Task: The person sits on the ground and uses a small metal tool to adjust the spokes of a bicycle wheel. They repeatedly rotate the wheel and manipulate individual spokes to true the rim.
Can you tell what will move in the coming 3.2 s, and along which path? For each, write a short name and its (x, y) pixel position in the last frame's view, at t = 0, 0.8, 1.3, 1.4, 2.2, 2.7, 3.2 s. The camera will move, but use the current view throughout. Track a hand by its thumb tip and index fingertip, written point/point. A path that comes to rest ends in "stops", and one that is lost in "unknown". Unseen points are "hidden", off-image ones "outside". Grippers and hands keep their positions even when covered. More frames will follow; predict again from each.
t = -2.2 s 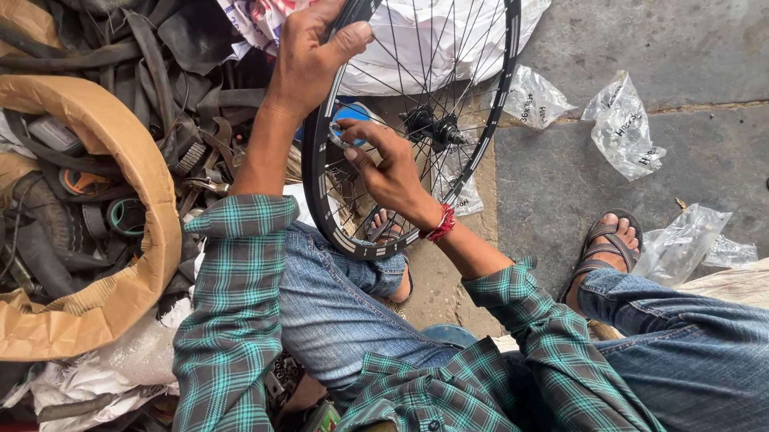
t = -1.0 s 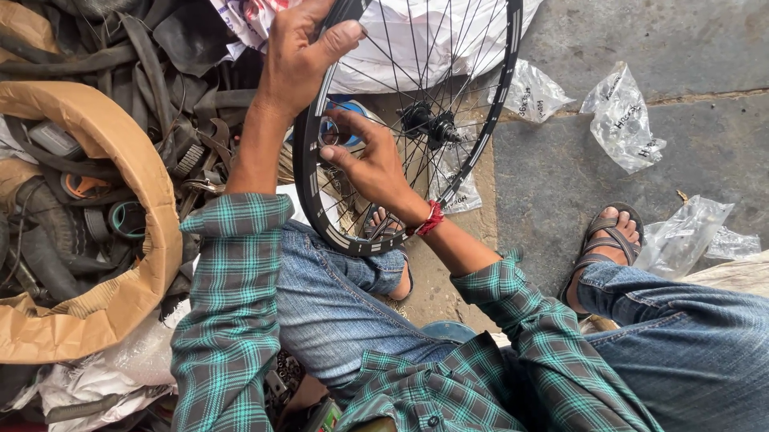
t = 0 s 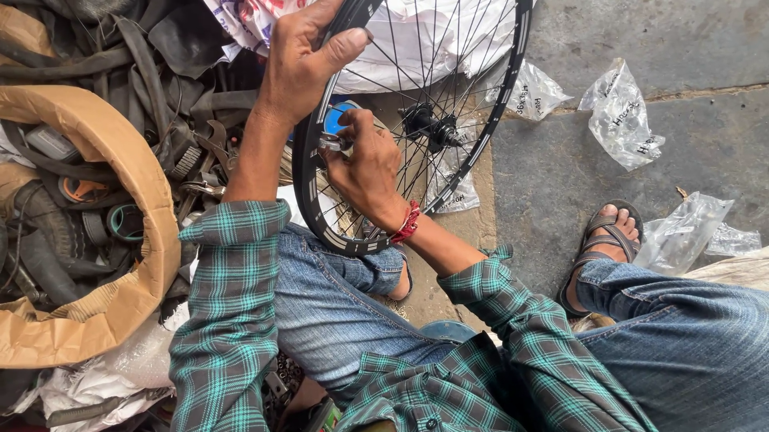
left hand: (359, 40)/(367, 11) (355, 36)/(360, 28) (362, 44)/(369, 7) (356, 41)/(363, 3) (355, 34)/outside (360, 32)/(365, 9) (349, 31)/(352, 18)
right hand: (327, 146)/(345, 119) (319, 161)/(325, 114) (319, 163)/(329, 145) (320, 167)/(328, 153) (319, 142)/(345, 119) (328, 144)/(341, 135) (329, 149)/(341, 140)

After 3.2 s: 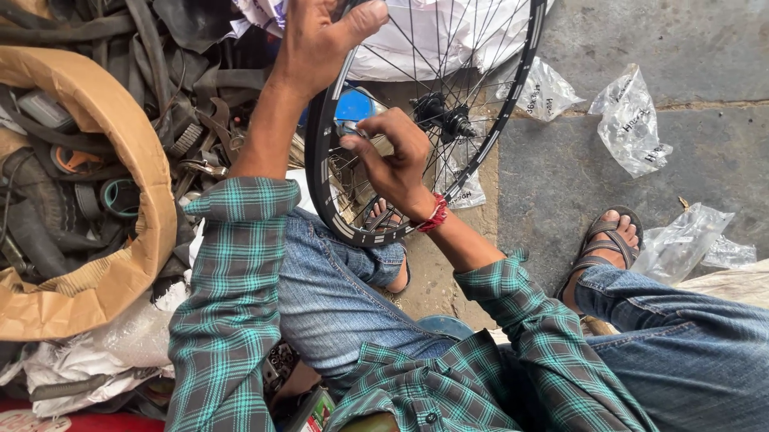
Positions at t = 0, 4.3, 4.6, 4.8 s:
black spoked bicycle wheel: (429, 98) hidden (430, 100) (439, 115)
small metal spoke wrench: (351, 130) (345, 137) (353, 145) (385, 104)
right hand: (346, 137)/(359, 128) (337, 166)/(344, 126) (355, 137)/(357, 127) (376, 102)/(389, 85)

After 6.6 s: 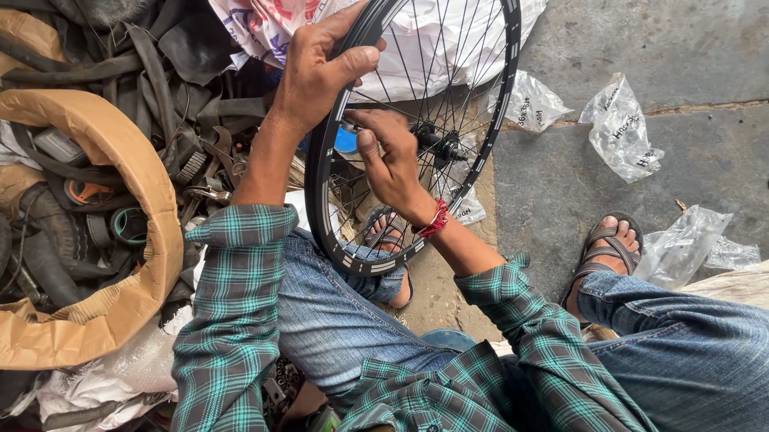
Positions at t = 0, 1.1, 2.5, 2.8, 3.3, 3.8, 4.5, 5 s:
small metal spoke wrench: (352, 125) (346, 125) (351, 135) (350, 130) (344, 157) (341, 158) (338, 162) (348, 164)
left hand: (374, 56)/(375, 0) (365, 59)/(368, 4) (372, 61)/(382, 19) (367, 53)/(380, 28) (366, 46)/(374, 40) (369, 50)/(375, 38) (366, 57)/(375, 45) (375, 54)/(381, 41)
right hand: (361, 129)/(351, 112) (352, 136)/(343, 111) (342, 136)/(361, 133) (344, 151)/(350, 144) (349, 172)/(353, 161) (345, 170)/(345, 161) (344, 168)/(335, 157) (349, 160)/(353, 149)

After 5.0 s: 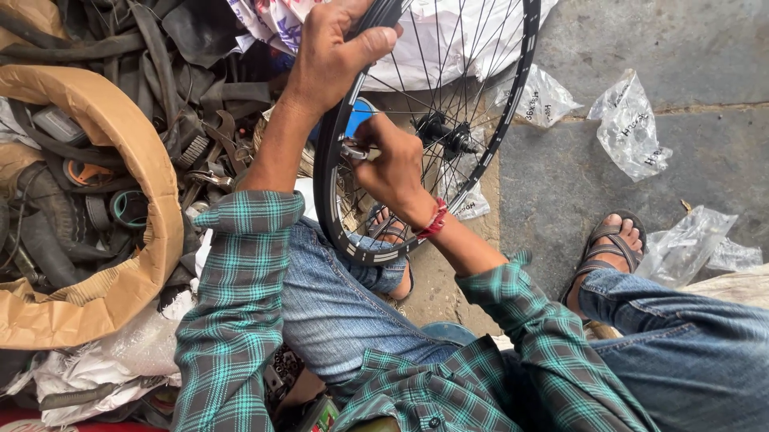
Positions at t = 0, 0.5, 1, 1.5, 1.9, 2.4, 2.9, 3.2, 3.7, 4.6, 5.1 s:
small metal spoke wrench: (354, 151) (350, 140) (348, 146) (348, 149) (352, 145) (395, 156) (343, 163) stops
left hand: (388, 36)/(394, 23) (386, 32)/(398, 14) (383, 32)/(388, 19) (384, 38)/(392, 20) (376, 33)/(384, 24) (376, 30)/(380, 21) (377, 25)/(377, 26) (369, 23)/(370, 27) (370, 27)/(362, 39) (362, 26)/(369, 22) (358, 30)/(367, 24)
right hand: (355, 147)/(361, 136) (354, 155)/(349, 146) (354, 151)/(355, 143) (358, 151)/(350, 156) (338, 164)/(355, 144) (378, 143)/(380, 136) (347, 157)/(342, 142) (347, 168)/(333, 147) (344, 159)/(333, 160) (336, 182)/(329, 140) (338, 173)/(346, 163)

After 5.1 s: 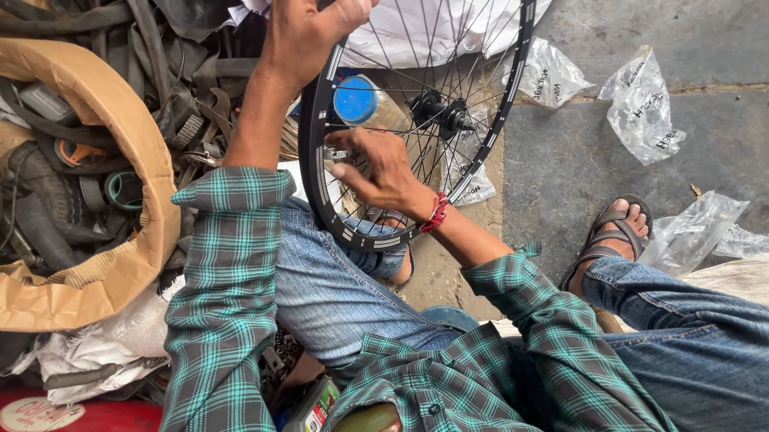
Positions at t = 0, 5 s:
small metal spoke wrench: (338, 154) (377, 105)
left hand: (356, 8)/(366, 2) (406, 28)/(401, 24)
right hand: (334, 160)/(343, 150) (375, 121)/(370, 107)

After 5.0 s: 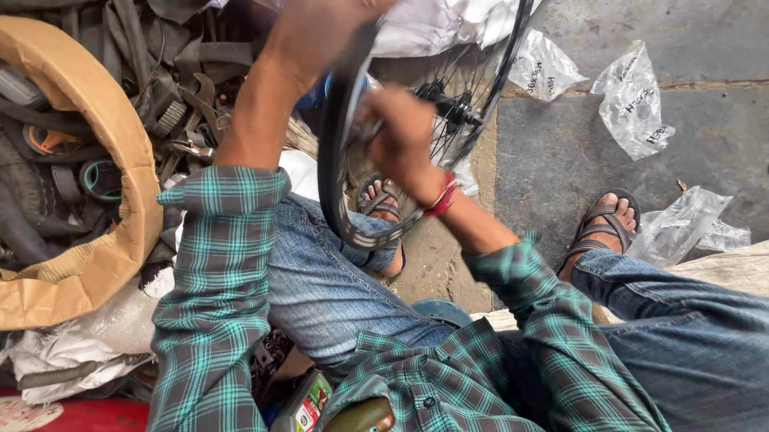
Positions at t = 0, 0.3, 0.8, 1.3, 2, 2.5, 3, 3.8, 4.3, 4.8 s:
black spoked bicycle wheel: (430, 89) (421, 104) (421, 107) (416, 100) (422, 102) (426, 100) (417, 99) (421, 99) (411, 97) (411, 96)
small metal spoke wrench: (368, 94) (386, 47) (392, 47) (374, 43) (386, 48) (396, 45) (377, 40) (381, 34) (360, 68) (356, 70)
left hand: (398, 14)/(392, 9) (401, 14)/outside (391, 12)/(404, 3) (366, 2)/(378, 5) (381, 7)/(388, 5) (397, 3)/(392, 13) (376, 3)/outside (377, 2)/(376, 15) outside/(344, 14) (357, 2)/(341, 14)
right hand: (366, 110)/(360, 96) (386, 56)/(385, 31) (372, 64)/(393, 43) (363, 79)/(369, 64) (377, 48)/(399, 14) (397, 38)/(408, 26) (382, 43)/(380, 6) (393, 29)/(381, 23) (365, 86)/(367, 79) (366, 78)/(361, 61)

